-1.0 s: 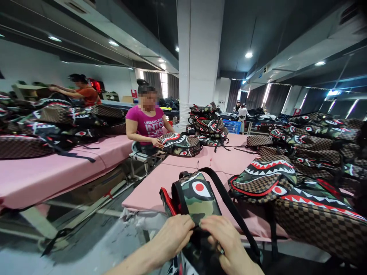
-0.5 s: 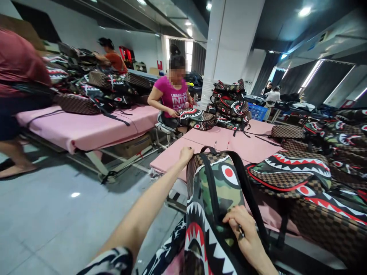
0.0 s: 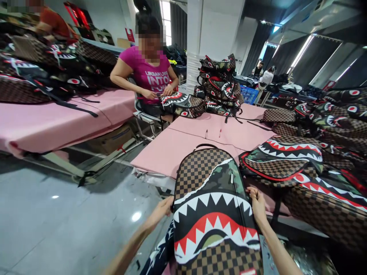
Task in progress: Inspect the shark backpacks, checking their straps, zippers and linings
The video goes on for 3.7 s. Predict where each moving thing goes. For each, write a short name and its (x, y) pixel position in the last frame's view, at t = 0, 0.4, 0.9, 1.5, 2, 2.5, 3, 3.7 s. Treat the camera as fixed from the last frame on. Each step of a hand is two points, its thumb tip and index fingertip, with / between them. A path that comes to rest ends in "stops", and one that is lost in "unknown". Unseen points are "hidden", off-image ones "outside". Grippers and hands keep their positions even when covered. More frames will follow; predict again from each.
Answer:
checkered camo shark backpack: (213, 218) (213, 219) (215, 218) (226, 217) (226, 203) (214, 209) (218, 241) (219, 230)
left hand: (178, 199)/(180, 202) (167, 190)/(174, 189) (180, 199)/(181, 201) (241, 179)/(233, 187) (218, 204)/(233, 185) (212, 195)/(226, 178) outside/(207, 247) outside
right hand: (254, 189)/(251, 191) (207, 256)/(196, 261) (238, 241)/(230, 242) (288, 233)/(274, 227) (241, 243)/(237, 230) (209, 261)/(213, 246) outside/(226, 257) outside

